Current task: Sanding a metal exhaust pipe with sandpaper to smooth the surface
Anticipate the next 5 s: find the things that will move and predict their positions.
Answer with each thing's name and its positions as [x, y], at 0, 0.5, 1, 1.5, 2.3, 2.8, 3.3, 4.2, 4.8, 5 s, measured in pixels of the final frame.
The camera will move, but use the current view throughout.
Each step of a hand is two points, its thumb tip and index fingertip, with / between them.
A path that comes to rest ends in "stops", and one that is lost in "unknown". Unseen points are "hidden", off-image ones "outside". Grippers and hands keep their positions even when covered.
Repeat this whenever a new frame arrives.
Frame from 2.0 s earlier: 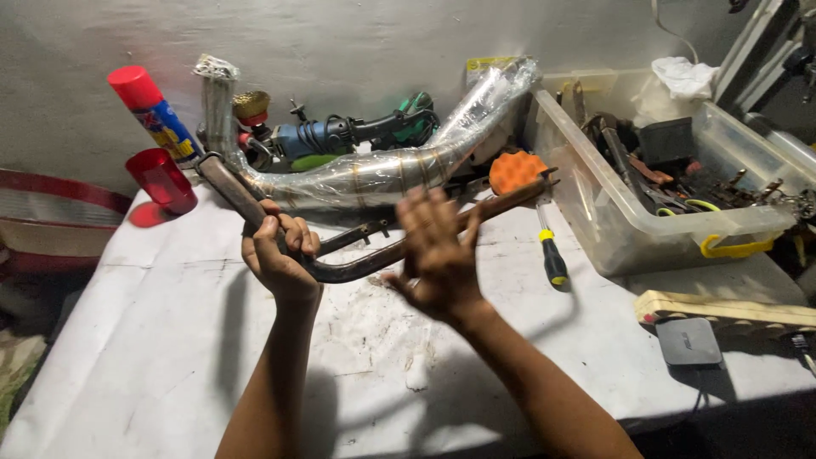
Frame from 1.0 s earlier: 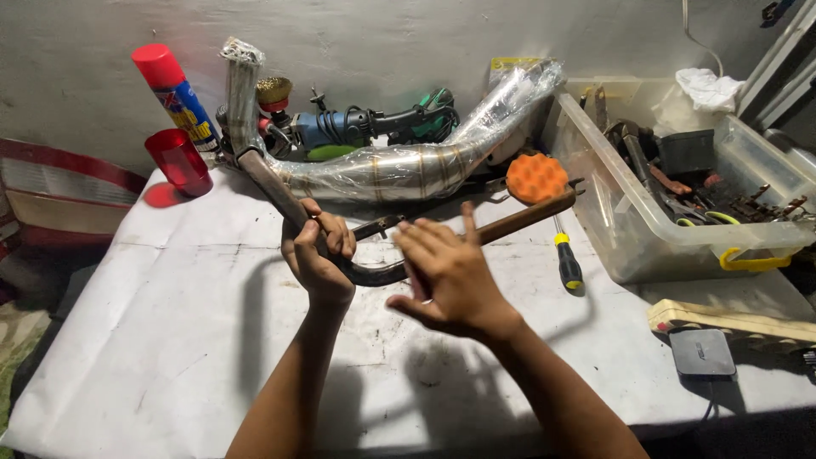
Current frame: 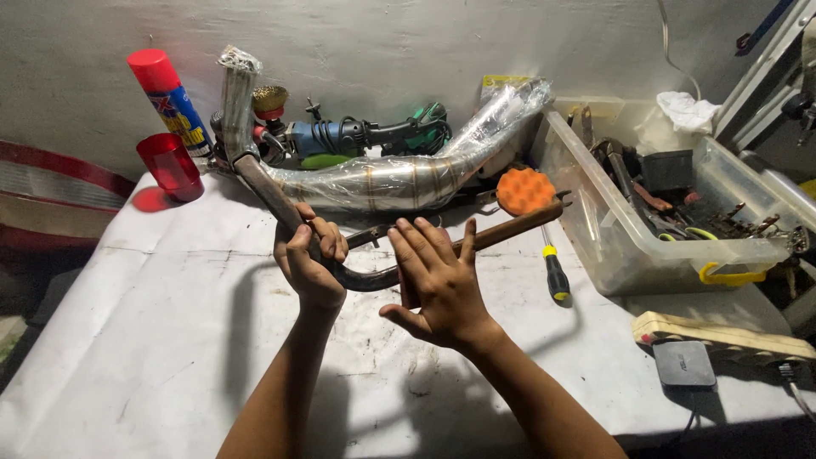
rusty bent metal pipe: [379, 280] [379, 274] [381, 274] [383, 275] [384, 272] [380, 247] [358, 239] [375, 244] stops
reddish-brown sandpaper: [408, 283] hidden hidden hidden hidden hidden hidden hidden hidden [414, 261]
left hand: [306, 226]/[312, 215] [307, 218]/[313, 209] [305, 220]/[309, 211] [309, 220]/[313, 210] [307, 216]/[310, 208] [303, 181]/[301, 180] [276, 164]/[277, 164] [314, 195]/[285, 169] [311, 198]/[281, 166] [308, 197]/[279, 164]
right hand: [372, 319]/[388, 232] [398, 273]/[393, 222] [406, 263]/[406, 214] [408, 262]/[410, 210] [531, 200]/[541, 167] [526, 205]/[547, 167] [468, 219]/[492, 177] [452, 212]/[485, 160] [482, 209]/[511, 166] [366, 300]/[403, 210]

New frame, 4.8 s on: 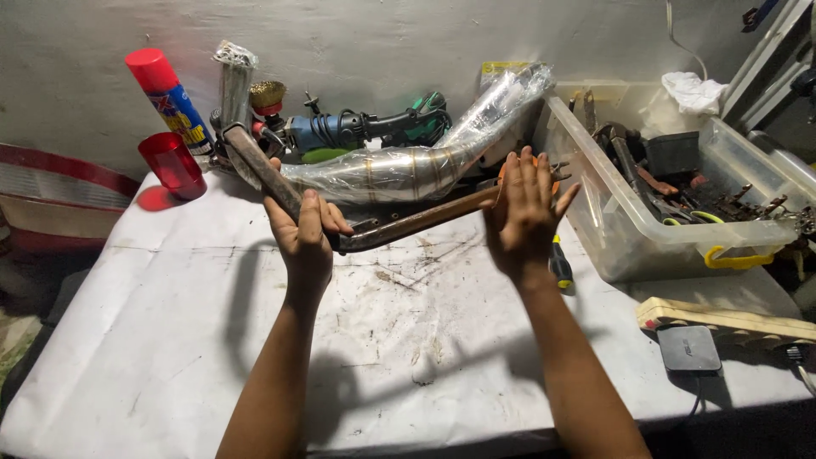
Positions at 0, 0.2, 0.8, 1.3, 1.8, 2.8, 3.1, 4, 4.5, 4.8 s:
reddish-brown sandpaper: hidden [412, 254] [467, 231] [514, 212] [505, 222] [512, 218] [509, 215] [504, 201] [502, 204] [418, 249]
right hand: [479, 199]/[509, 155] [366, 293]/[400, 202] [440, 233]/[471, 172] [458, 223]/[529, 162] [502, 240]/[530, 180] [504, 230]/[528, 186] [501, 228]/[529, 181] [451, 236]/[511, 161] [469, 216]/[503, 163] [396, 271]/[407, 209]

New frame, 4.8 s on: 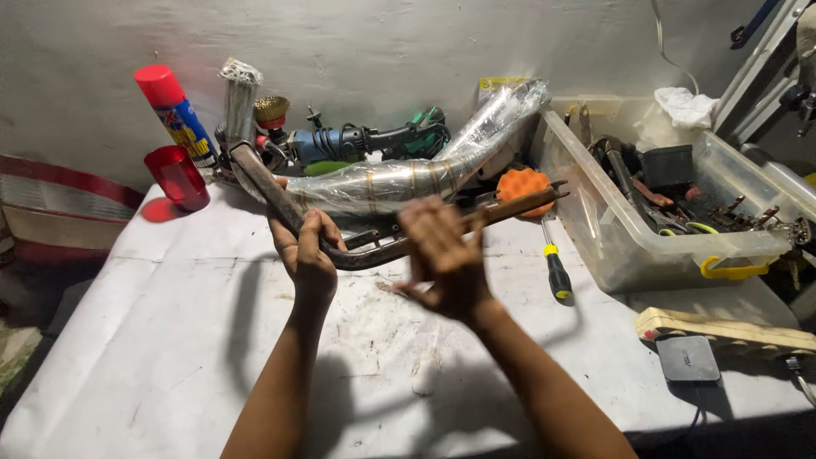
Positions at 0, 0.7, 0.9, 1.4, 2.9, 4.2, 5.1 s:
rusty bent metal pipe: [379, 255] [379, 256] [380, 259] [380, 258] [384, 264] stops
left hand: [312, 211]/[284, 182] [314, 212]/[286, 183] [315, 214]/[287, 186] [316, 213]/[286, 187] [317, 219]/[290, 189] [314, 230]/[291, 196] [314, 224]/[282, 189]
right hand: [397, 280]/[408, 219] [454, 221]/[451, 189] [468, 219]/[469, 186] [481, 209]/[490, 175] [479, 213]/[489, 186] [440, 231]/[433, 210] [519, 202]/[527, 173]

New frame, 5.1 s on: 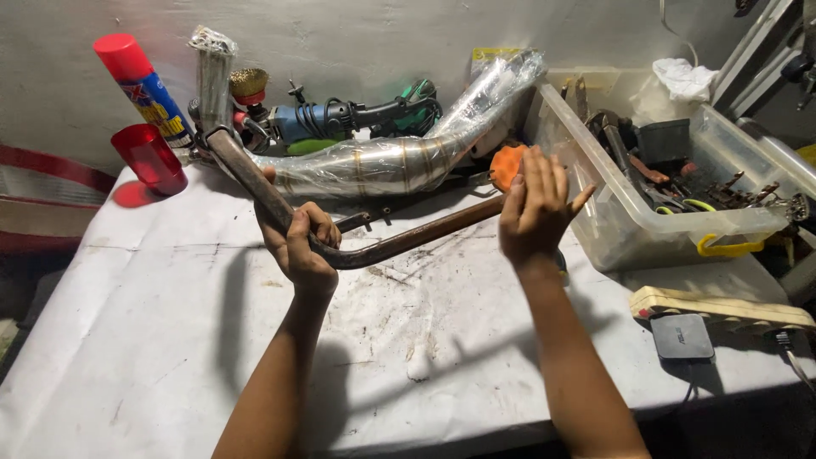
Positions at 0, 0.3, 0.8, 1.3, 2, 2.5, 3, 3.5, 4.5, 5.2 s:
reddish-brown sandpaper: hidden hidden hidden [437, 201] [465, 192] [459, 199] [452, 204] [483, 189] [541, 174] [540, 168]
right hand: [516, 182]/[524, 151] [395, 242]/[393, 197] [413, 225]/[413, 178] [408, 229]/[411, 179] [438, 207]/[470, 160] [427, 220]/[439, 169] [423, 224]/[432, 174] [460, 199]/[477, 159] [517, 176]/[534, 141] [520, 182]/[542, 143]

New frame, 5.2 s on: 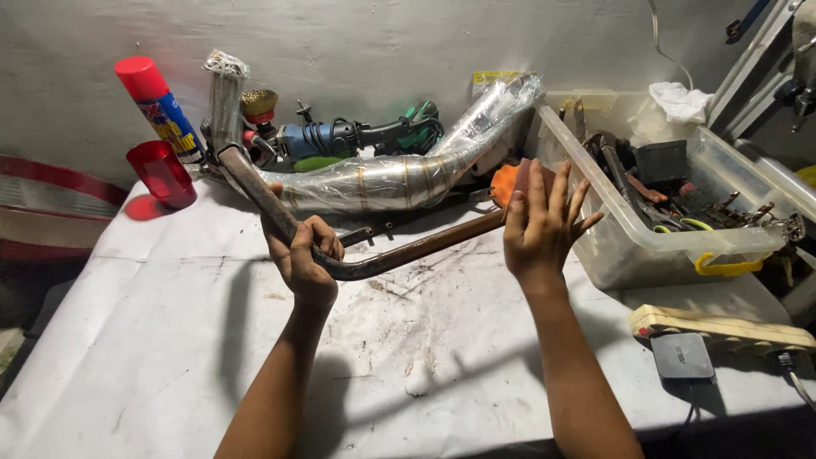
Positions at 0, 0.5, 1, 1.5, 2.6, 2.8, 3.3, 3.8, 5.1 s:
rusty bent metal pipe: [372, 266] [373, 268] [375, 268] [372, 266] [379, 267] [375, 271] [373, 274] [378, 282] [371, 284]
reddish-brown sandpaper: [534, 187] [537, 191] [463, 215] [422, 232] [467, 208] [428, 231] [415, 241] hidden hidden
left hand: [301, 222]/[275, 188] [306, 226]/[277, 191] [303, 224]/[294, 195] [306, 222]/[275, 185] [309, 227]/[283, 188] [309, 228]/[289, 190] [309, 232]/[285, 195] [315, 240]/[290, 202] [309, 245]/[284, 204]
right hand: [515, 200]/[536, 163] [517, 198]/[535, 162] [446, 232]/[446, 188] [402, 258]/[407, 208] [455, 222]/[467, 179] [411, 256]/[408, 209] [393, 268]/[395, 220] [419, 256]/[409, 231] [439, 250]/[437, 241]

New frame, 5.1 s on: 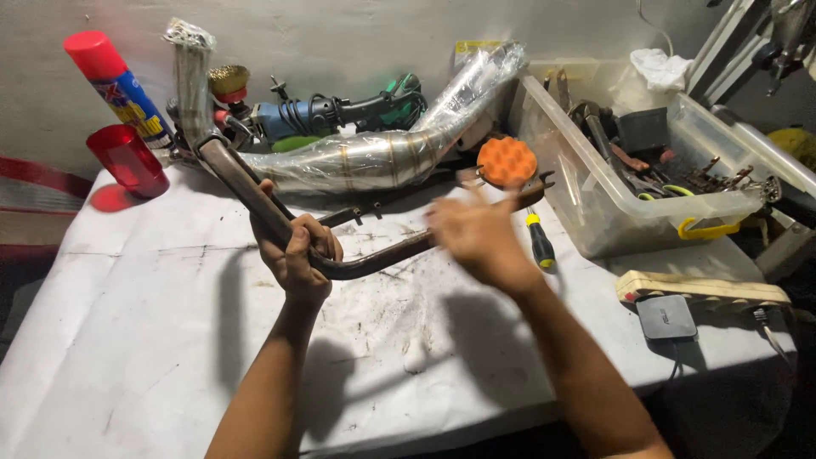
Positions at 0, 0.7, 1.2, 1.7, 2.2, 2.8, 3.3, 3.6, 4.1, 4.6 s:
right hand: [431, 226]/[428, 217] [498, 202]/[500, 168] [506, 200]/[512, 162] [509, 191]/[514, 164] [485, 202]/[484, 168] [503, 207]/[508, 172] [427, 234]/[425, 190] [500, 198]/[503, 167] [500, 203]/[494, 174] [419, 234]/[407, 193]

